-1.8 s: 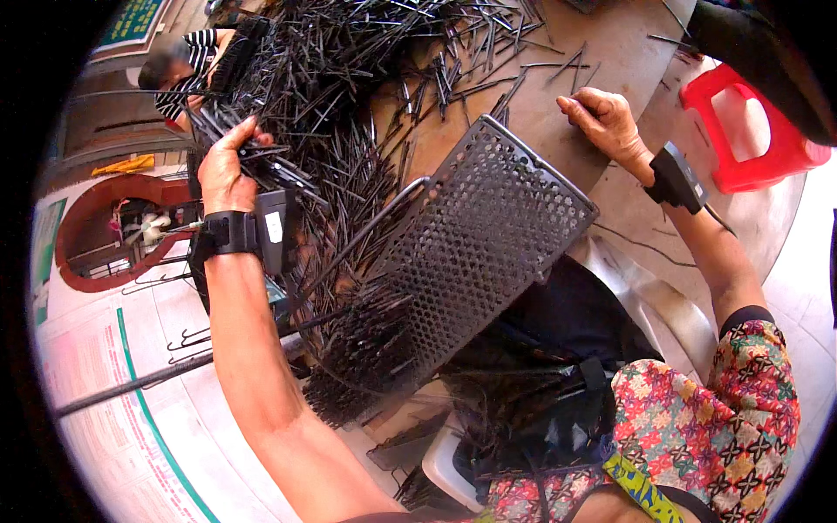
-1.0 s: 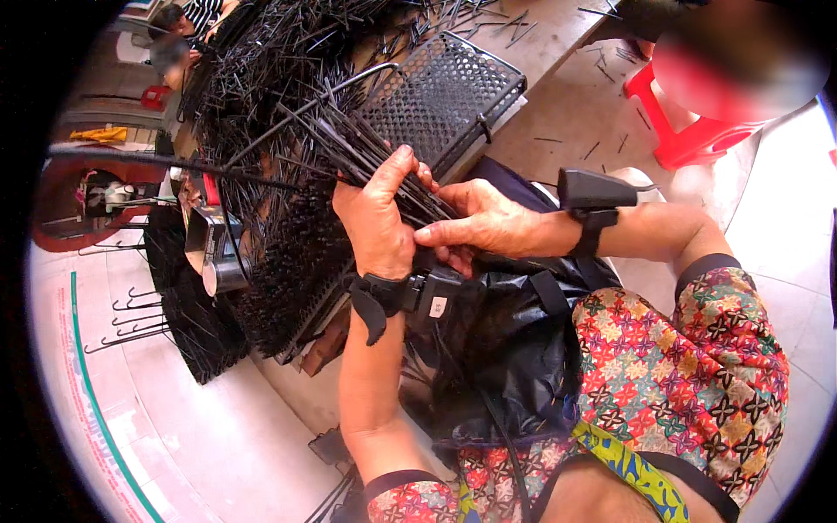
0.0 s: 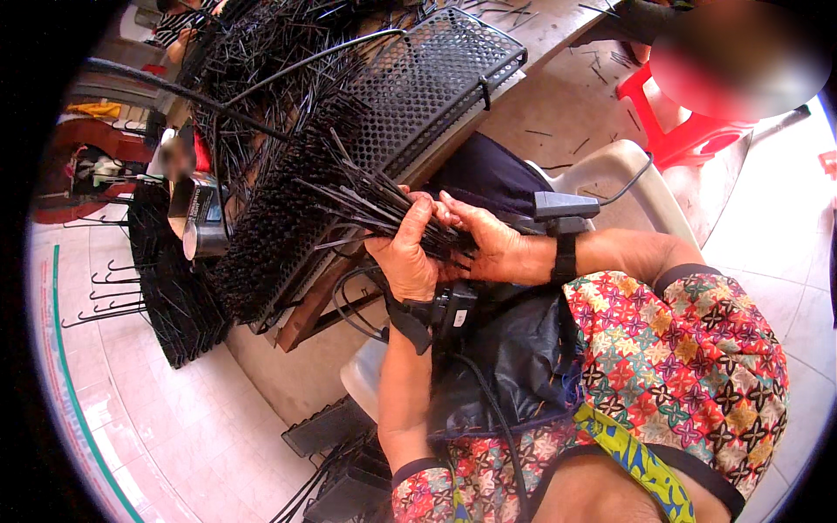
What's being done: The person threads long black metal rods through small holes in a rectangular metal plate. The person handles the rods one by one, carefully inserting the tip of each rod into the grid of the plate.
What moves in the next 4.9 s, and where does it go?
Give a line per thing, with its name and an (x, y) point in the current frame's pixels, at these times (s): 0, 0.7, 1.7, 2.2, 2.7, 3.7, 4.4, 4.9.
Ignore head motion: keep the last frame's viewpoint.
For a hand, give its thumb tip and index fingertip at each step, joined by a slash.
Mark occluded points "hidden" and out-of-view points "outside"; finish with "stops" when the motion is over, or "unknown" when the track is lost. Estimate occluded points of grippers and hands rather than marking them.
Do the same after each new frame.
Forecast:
bundle of black rods: (390, 212) (422, 242) (414, 253) (415, 251) stops
small bunch of black rods: hidden (417, 188) (363, 107) (343, 121) (341, 115) (320, 138) hidden hidden
left hand: (424, 201)/(404, 189) (454, 259)/(447, 242) (442, 254)/(432, 243) (444, 251)/(437, 242) stops
right hand: (447, 191)/(435, 218) (416, 165)/(400, 157) (364, 89)/(356, 77) (340, 115)/(335, 101) (344, 106)/(336, 91) (330, 140)/(330, 131) (350, 183)/(356, 166) (336, 92)/(337, 82)

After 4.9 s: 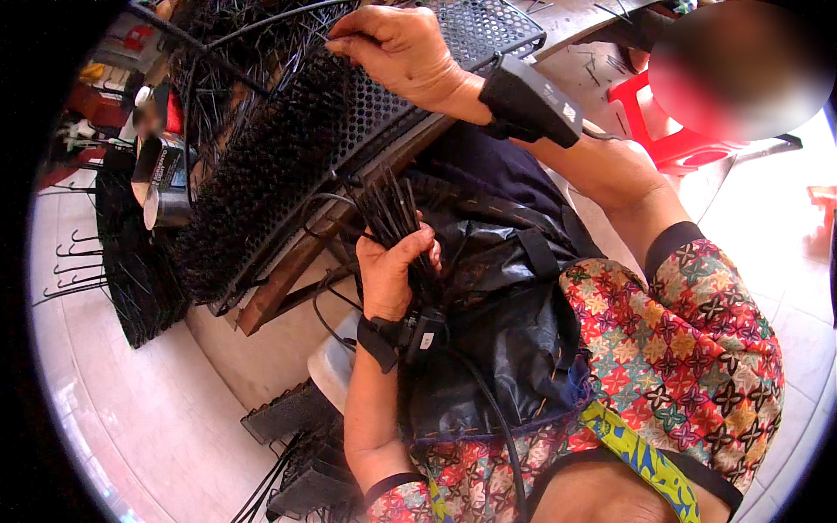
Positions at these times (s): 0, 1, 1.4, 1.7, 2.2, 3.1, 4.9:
bundle of black rods: (396, 225) (394, 225) (394, 229) (390, 225) (387, 223) (387, 222) (377, 224)
small bunch of black rods: hidden hidden (395, 195) (394, 160) (335, 86) (308, 109) hidden
left hand: (427, 232)/(418, 217) (425, 233)/(417, 215) (428, 237)/(420, 215) (427, 229)/(419, 208) (422, 228)/(415, 207) (419, 226)/(413, 206) (410, 220)/(403, 205)
right hand: (329, 45)/(332, 34) (335, 129)/(347, 100) (373, 170)/(373, 172) (376, 119)/(377, 122) (334, 66)/(334, 59) (311, 115)/(311, 100) (352, 71)/(348, 61)

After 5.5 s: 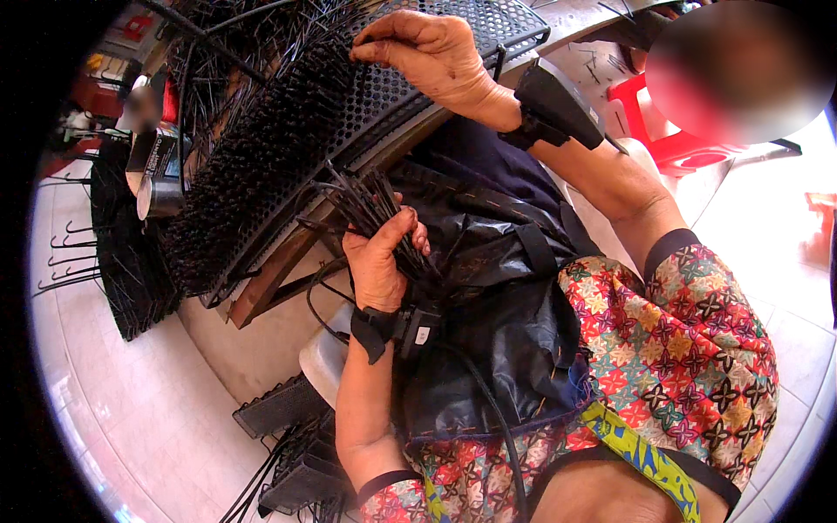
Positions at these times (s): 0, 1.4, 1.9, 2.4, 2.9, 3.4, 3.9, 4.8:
small bunch of black rods: hidden hidden (395, 173) (400, 172) (409, 168) (396, 67) (377, 66) (341, 82)
left hand: (408, 212)/(401, 199) (411, 212)/(402, 198) (412, 211)/(405, 206) (407, 211)/(396, 204) (402, 206)/(398, 201) (393, 208)/(389, 207) stops
right hand: (362, 51)/(360, 40) (370, 154)/(373, 127) (386, 150)/(384, 138) (396, 162)/(400, 156) (404, 151)/(405, 151) (399, 46)/(398, 44) (376, 54)/(372, 46) (342, 88)/(347, 80)

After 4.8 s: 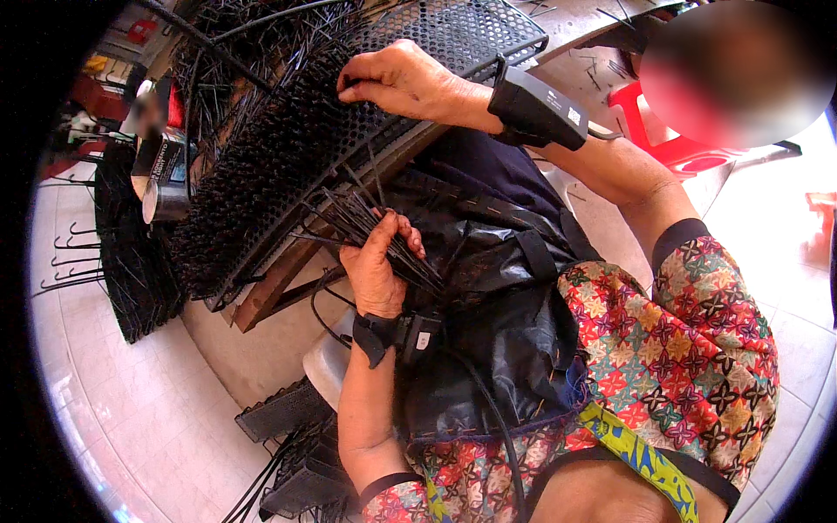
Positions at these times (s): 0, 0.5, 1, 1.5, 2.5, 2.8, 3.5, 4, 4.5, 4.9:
small bunch of black rods: hidden hidden hidden hidden hidden hidden (407, 199) (409, 184) (379, 72) (372, 83)
left hand: (392, 214)/(390, 216) (390, 213)/(391, 218) (392, 215)/(387, 216) (395, 216)/(394, 212) (402, 214)/(400, 210) (409, 219)/(404, 210) (415, 219)/(416, 211) (413, 220)/(410, 216) (407, 222)/(401, 215) (408, 222)/(400, 214)
right hand: (345, 97)/(350, 89) (329, 85)/(331, 74) (350, 100)/(362, 78) (370, 82)/(373, 73) (319, 134)/(320, 109) (361, 175)/(359, 161) (394, 184)/(396, 180) (402, 166)/(401, 161) (381, 50)/(381, 45) (377, 70)/(370, 61)

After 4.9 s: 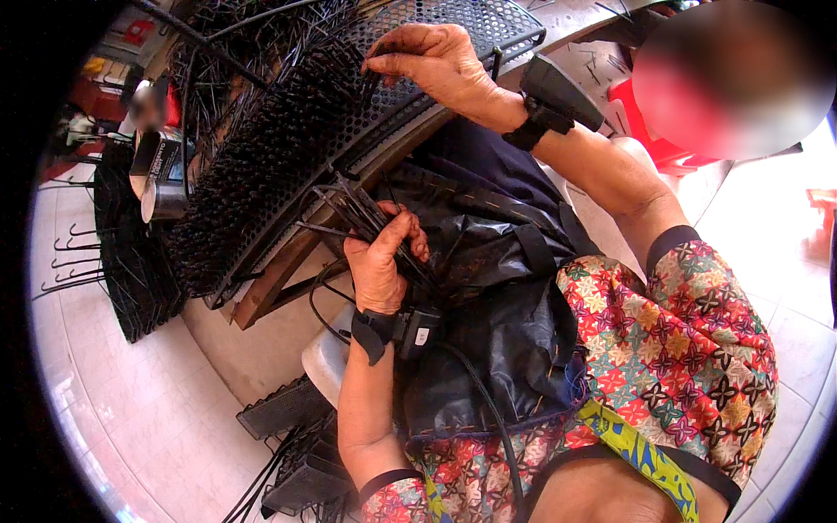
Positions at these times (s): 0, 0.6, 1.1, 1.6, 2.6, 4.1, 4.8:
small bunch of black rods: (368, 78) (350, 94) (325, 95) hidden hidden hidden hidden
small bunch of black rods: hidden hidden hidden hidden (407, 198) (342, 109) (327, 129)
left hand: (405, 217)/(398, 210) (404, 215)/(397, 208) (404, 214)/(398, 207) (404, 216)/(398, 207) (416, 218)/(416, 208) (404, 212)/(403, 209) (407, 210)/(404, 206)
right hand: (372, 64)/(366, 56) (353, 93)/(351, 82) (329, 95)/(327, 85) (341, 131)/(343, 104) (402, 189)/(405, 182) (343, 122)/(335, 112) (330, 134)/(324, 124)

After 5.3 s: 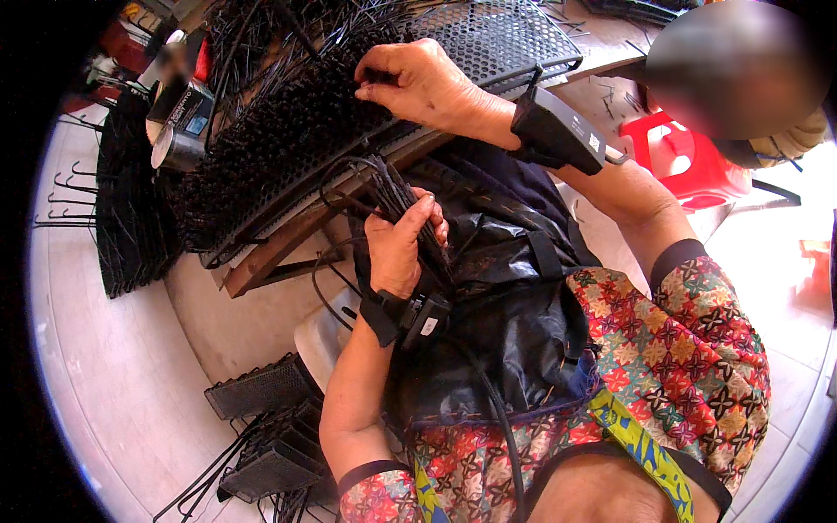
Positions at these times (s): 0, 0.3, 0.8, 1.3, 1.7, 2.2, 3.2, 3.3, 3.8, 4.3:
bundle of black rods: (399, 204) (398, 202) (406, 205) (416, 209) (419, 212) (415, 210) (417, 209) (418, 207) (416, 207) (426, 207)
small bunch of black rods: hidden hidden hidden hidden (431, 152) (423, 75) (370, 77) (369, 77) (355, 82) hidden
left hand: (429, 199)/(427, 197) (428, 199)/(426, 196) (438, 204)/(438, 202) (449, 216)/(448, 211) (450, 214)/(451, 209) (442, 209)/(446, 203) (445, 205)/(445, 201) (447, 203)/(446, 199) (444, 206)/(445, 200) (464, 211)/(464, 205)
right hand: (357, 91)/(361, 78) (369, 78)/(368, 62) (381, 105)/(373, 88) (401, 173)/(393, 151) (430, 108)/(427, 114) (436, 50)/(426, 45) (376, 78)/(380, 75) (377, 80)/(384, 74) (360, 93)/(377, 75) (410, 165)/(408, 146)

